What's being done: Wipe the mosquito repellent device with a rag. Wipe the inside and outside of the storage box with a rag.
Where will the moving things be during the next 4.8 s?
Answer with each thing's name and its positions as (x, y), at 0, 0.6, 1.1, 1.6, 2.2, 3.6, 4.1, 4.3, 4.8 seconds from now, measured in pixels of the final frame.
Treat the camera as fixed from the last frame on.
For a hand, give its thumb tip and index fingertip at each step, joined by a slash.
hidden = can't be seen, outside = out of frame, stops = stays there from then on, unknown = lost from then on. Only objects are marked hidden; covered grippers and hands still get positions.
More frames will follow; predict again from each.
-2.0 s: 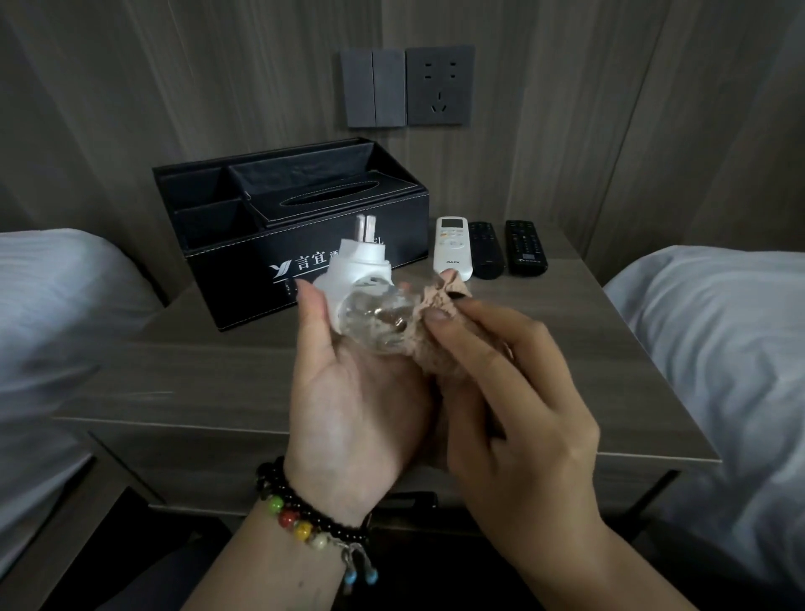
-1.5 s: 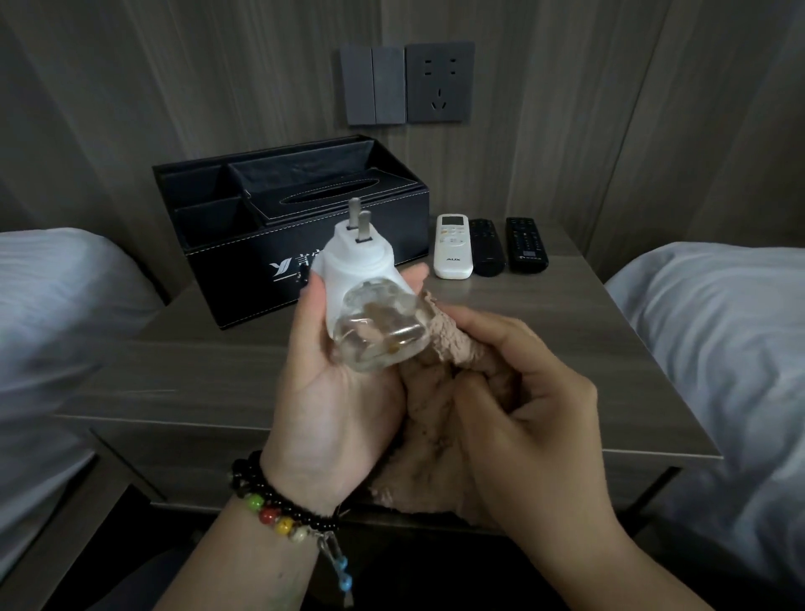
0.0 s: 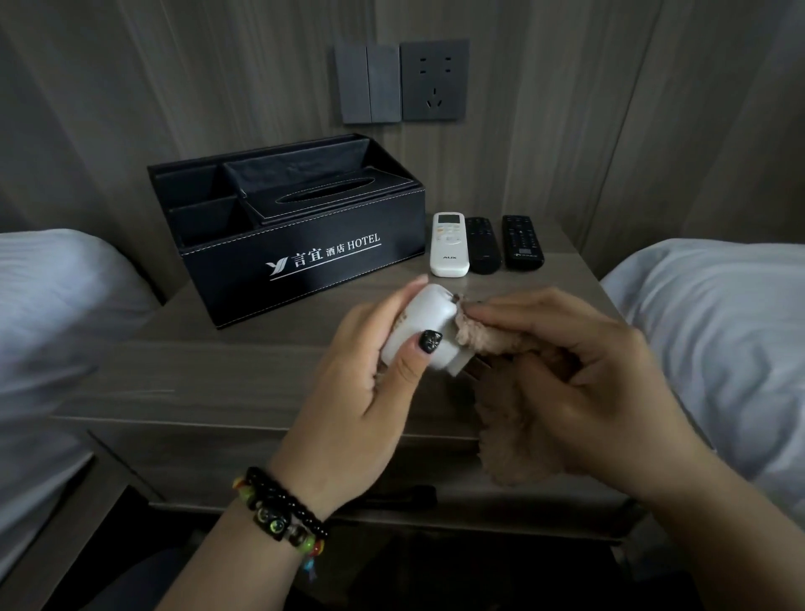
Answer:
white plug-in mosquito repellent device: (425, 328) (446, 335) (460, 349) (453, 315) (444, 303) (539, 249) stops
beige fluffy rag: (509, 403) (512, 400) (521, 402) (510, 406) (484, 431) (675, 316) (588, 330) (524, 367) (501, 370)
black leather storage box: (292, 227) (292, 227) (292, 227) (292, 227) (292, 227) (292, 227) (292, 227) (301, 224) (271, 294)
left hand: (425, 337)/(427, 277) (439, 342)/(446, 286) (457, 361)/(464, 298) (431, 318)/(457, 280) (451, 325)/(419, 241) (545, 257)/(515, 208) (273, 240)/(260, 189) (226, 264)/(222, 245) (206, 308)/(191, 353)
right hand: (516, 353)/(467, 312) (509, 340)/(480, 292) (517, 338)/(483, 288) (515, 342)/(485, 280) (465, 377)/(434, 329) (714, 274)/(716, 239) (622, 282)/(618, 228) (543, 315)/(535, 268) (523, 320)/(509, 275)

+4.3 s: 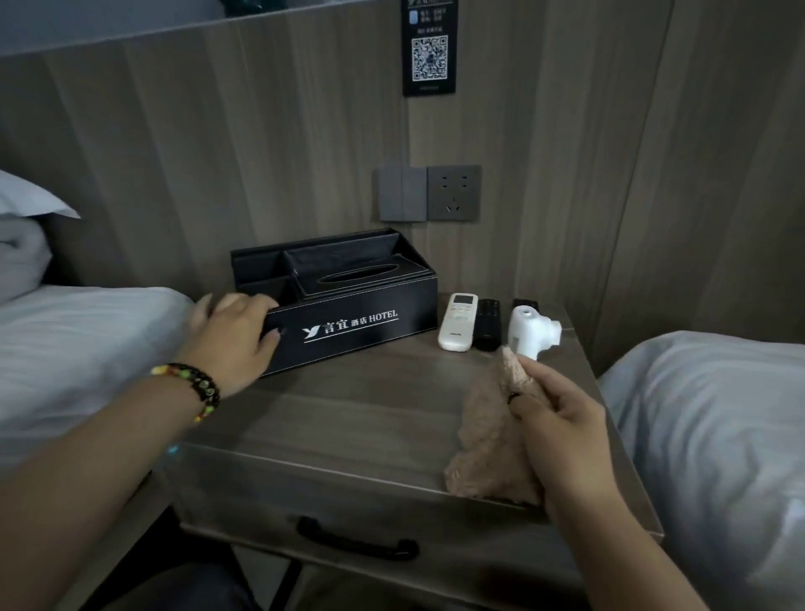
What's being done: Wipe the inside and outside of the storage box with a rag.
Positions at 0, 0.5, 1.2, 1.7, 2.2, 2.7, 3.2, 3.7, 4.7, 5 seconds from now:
beige fluffy rag: (494, 435) (475, 436) (313, 313) (98, 303) (139, 298) (195, 289) (119, 323) (197, 330) (199, 300) (294, 309)
black leather storage box: (337, 297) (302, 354) (277, 357) (296, 323) (300, 323) (294, 325) (299, 317) (299, 323) (289, 327) (285, 331)
left hand: (274, 327)/(273, 312) (252, 362)/(237, 393) (63, 269)/(135, 352) (87, 256)/(94, 325) (100, 256)/(94, 323) (101, 253)/(93, 329) (101, 252)/(88, 329) (102, 254)/(104, 327) (101, 252)/(98, 332) (103, 256)/(118, 331)
right hand: (515, 391)/(504, 352) (497, 395)/(483, 355) (337, 281)/(296, 203) (81, 353)/(102, 275) (178, 340)/(148, 292) (228, 330)/(202, 274) (152, 369)/(121, 320) (241, 365)/(198, 329) (203, 307)/(217, 253) (319, 284)/(290, 220)

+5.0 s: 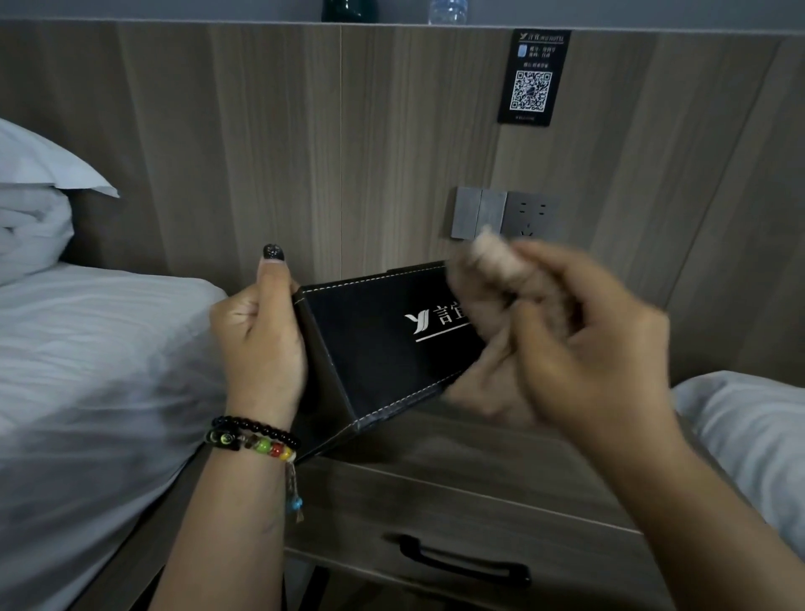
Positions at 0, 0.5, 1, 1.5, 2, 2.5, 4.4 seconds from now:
beige fluffy rag: (497, 328) (423, 285) (370, 308) (504, 262) (544, 300) (588, 371) outside
black leather storage box: (409, 343) (410, 345) (430, 341) (414, 342) (415, 345) (445, 378) (553, 356)
left hand: (278, 252)/(306, 334) (280, 255)/(320, 324) (280, 251)/(296, 334) (281, 254)/(296, 339) (291, 260)/(276, 338) (322, 301)/(330, 345) (467, 231)/(492, 323)
right hand: (527, 305)/(511, 240) (446, 306)/(431, 250) (406, 346)/(384, 273) (519, 288)/(511, 240) (547, 284)/(539, 251) (603, 344)/(604, 314) outside

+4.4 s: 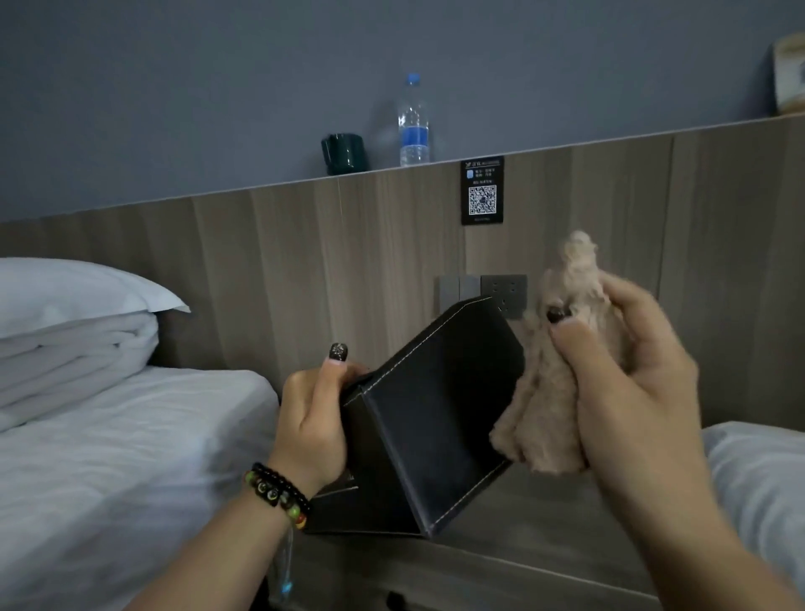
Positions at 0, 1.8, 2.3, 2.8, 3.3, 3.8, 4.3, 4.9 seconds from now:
beige fluffy rag: (553, 372) (439, 325) (431, 314) (399, 382) (557, 474) (546, 504) (546, 535) (497, 548)
black leather storage box: (415, 422) (380, 384) (368, 406) (398, 438) (423, 485) (413, 487) (420, 484) (406, 499)
left hand: (344, 352)/(382, 402) (325, 318)/(329, 349) (325, 350)/(338, 366) (345, 370)/(374, 380) (408, 455)/(406, 490) (436, 410)/(421, 403) (458, 415)/(445, 378) (436, 492)/(463, 436)
right hand: (556, 317)/(562, 278) (470, 360)/(435, 312) (456, 341)/(422, 295) (437, 427)/(394, 366) (558, 443)/(541, 410) (538, 476)/(519, 444) (531, 494)/(512, 472) (493, 522)/(476, 484)

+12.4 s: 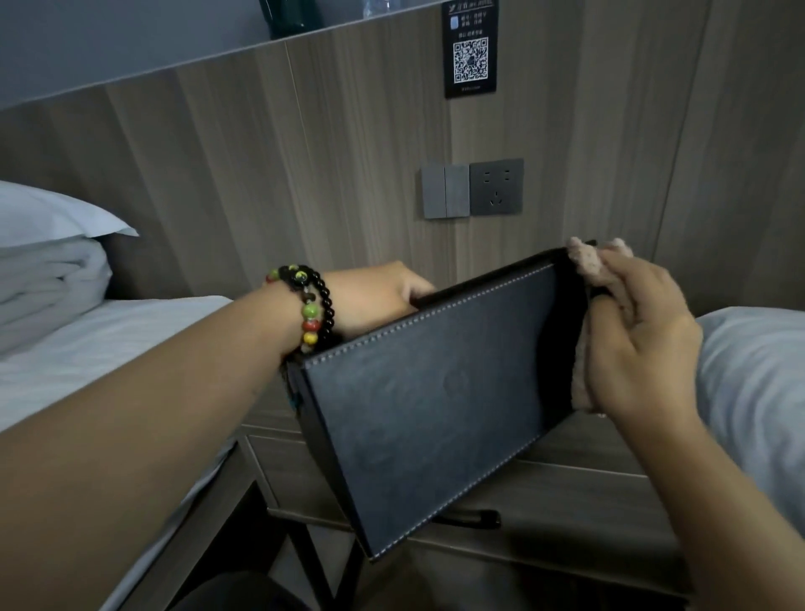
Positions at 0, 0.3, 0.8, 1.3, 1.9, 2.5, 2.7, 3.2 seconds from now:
beige fluffy rag: (586, 315) (626, 353) (553, 415) (548, 429) (500, 393) (483, 384) (425, 386) (495, 414)
black leather storage box: (434, 391) (434, 407) (361, 399) (355, 400) (398, 382) (383, 383) (380, 372) (393, 387)
left hand: (438, 323)/(444, 329) (431, 348)/(437, 357) (360, 362)/(386, 357) (481, 327)/(450, 331) (365, 317)/(367, 343) (370, 320)/(347, 348) (369, 320)/(348, 346) (368, 324)/(341, 346)
right hand: (607, 304)/(587, 256) (637, 320)/(632, 266) (551, 376)/(532, 340) (547, 391)/(528, 362) (517, 371)/(517, 325) (494, 388)/(503, 337) (423, 423)/(427, 360) (499, 423)/(515, 372)

